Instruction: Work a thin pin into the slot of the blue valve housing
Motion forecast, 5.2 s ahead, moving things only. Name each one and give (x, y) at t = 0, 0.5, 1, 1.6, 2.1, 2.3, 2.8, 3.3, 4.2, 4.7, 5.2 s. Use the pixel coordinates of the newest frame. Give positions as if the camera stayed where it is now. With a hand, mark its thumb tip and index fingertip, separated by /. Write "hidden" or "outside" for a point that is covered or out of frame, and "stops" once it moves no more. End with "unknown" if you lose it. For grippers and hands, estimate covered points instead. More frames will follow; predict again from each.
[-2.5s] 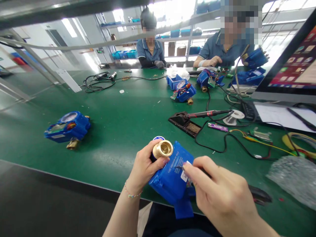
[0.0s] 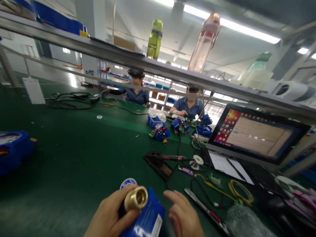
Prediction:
blue valve housing with brass fitting: (146, 217) (141, 233) (140, 232) (140, 231) (140, 233) (141, 231) (140, 232) (140, 233) (140, 232) (140, 235) (140, 235)
thin screwdriver with dark green handle: hidden (177, 211) (172, 216) (170, 216) (168, 223) (169, 217) (168, 218) (169, 222) (170, 217) (167, 229) (166, 232)
right hand: (178, 215)/(167, 209) (186, 226)/(173, 209) (184, 231)/(169, 216) (183, 236)/(168, 224) outside/(166, 226) outside/(168, 225) outside/(168, 227) outside/(168, 226) stops

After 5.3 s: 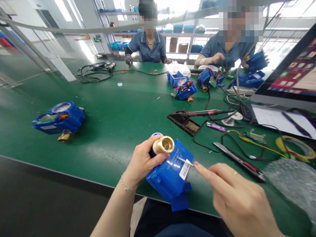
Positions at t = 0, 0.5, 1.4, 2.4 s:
thin screwdriver with dark green handle: (196, 166) (198, 168) (189, 173) hidden
right hand: (217, 181)/(196, 168) (219, 183)/(197, 167) (217, 185)/(190, 169) (195, 172)/(182, 157)

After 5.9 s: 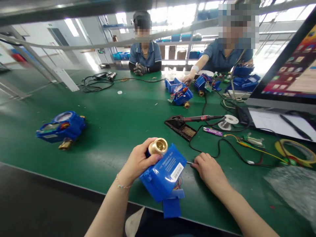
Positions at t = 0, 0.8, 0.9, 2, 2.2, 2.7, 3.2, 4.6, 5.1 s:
blue valve housing with brass fitting: (164, 172) (152, 179) (151, 179) (152, 179) stops
thin screwdriver with dark green handle: (195, 165) (172, 168) (172, 166) (183, 159) (197, 161) (176, 166) (175, 165) (174, 163) (171, 165)
left hand: (161, 154)/(161, 144) (153, 166)/(157, 151) (153, 167)/(157, 152) (152, 168)/(156, 150) (153, 169)/(157, 153) (153, 169)/(156, 151) (153, 169)/(157, 152) (155, 167)/(158, 150) (156, 166)/(159, 149)
right hand: (194, 162)/(196, 166) (193, 169)/(179, 169) (192, 170)/(180, 168) (183, 157)/(184, 159) (206, 161)/(192, 158) (208, 167)/(181, 165) (207, 160)/(176, 162) (201, 158)/(174, 162) (200, 159)/(174, 162)

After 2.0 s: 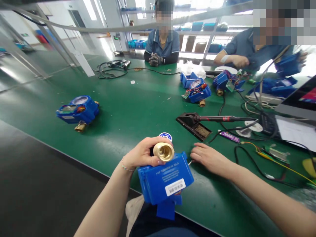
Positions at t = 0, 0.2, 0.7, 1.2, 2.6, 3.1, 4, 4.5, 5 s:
thin screwdriver with dark green handle: (194, 160) (216, 167) (195, 170) (193, 168) (193, 166) (189, 167) (191, 168) (254, 191) (207, 170)
right hand: (193, 157)/(194, 160) (224, 168)/(208, 163) (231, 177)/(198, 169) (229, 169)/(193, 165) (224, 166)/(191, 164) (221, 166)/(190, 164) (223, 167)/(192, 166) (265, 172)/(246, 181) (253, 157)/(216, 191)

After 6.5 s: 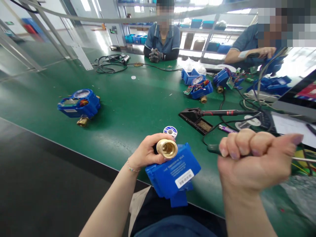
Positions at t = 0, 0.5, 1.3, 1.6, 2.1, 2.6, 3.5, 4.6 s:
blue valve housing with brass fitting: (173, 171) (173, 172) (164, 177) (161, 177) (163, 176) (162, 177) (163, 179) (172, 173)
thin screwdriver with dark green handle: (262, 154) (207, 168) (191, 174) (187, 174) (190, 173) (189, 173) (189, 175) (206, 167)
left hand: (174, 158)/(175, 141) (167, 154)/(165, 131) (161, 181)/(153, 159) (163, 180)/(155, 156) (160, 180)/(153, 158) (159, 180)/(154, 158) (162, 183)/(155, 160) (165, 204)/(159, 160)
right hand: (290, 131)/(252, 159) (181, 192)/(180, 154) (168, 191)/(167, 163) (166, 191)/(164, 164) (167, 191)/(167, 163) (167, 191)/(167, 164) (168, 190)/(167, 165) (180, 191)/(180, 158)

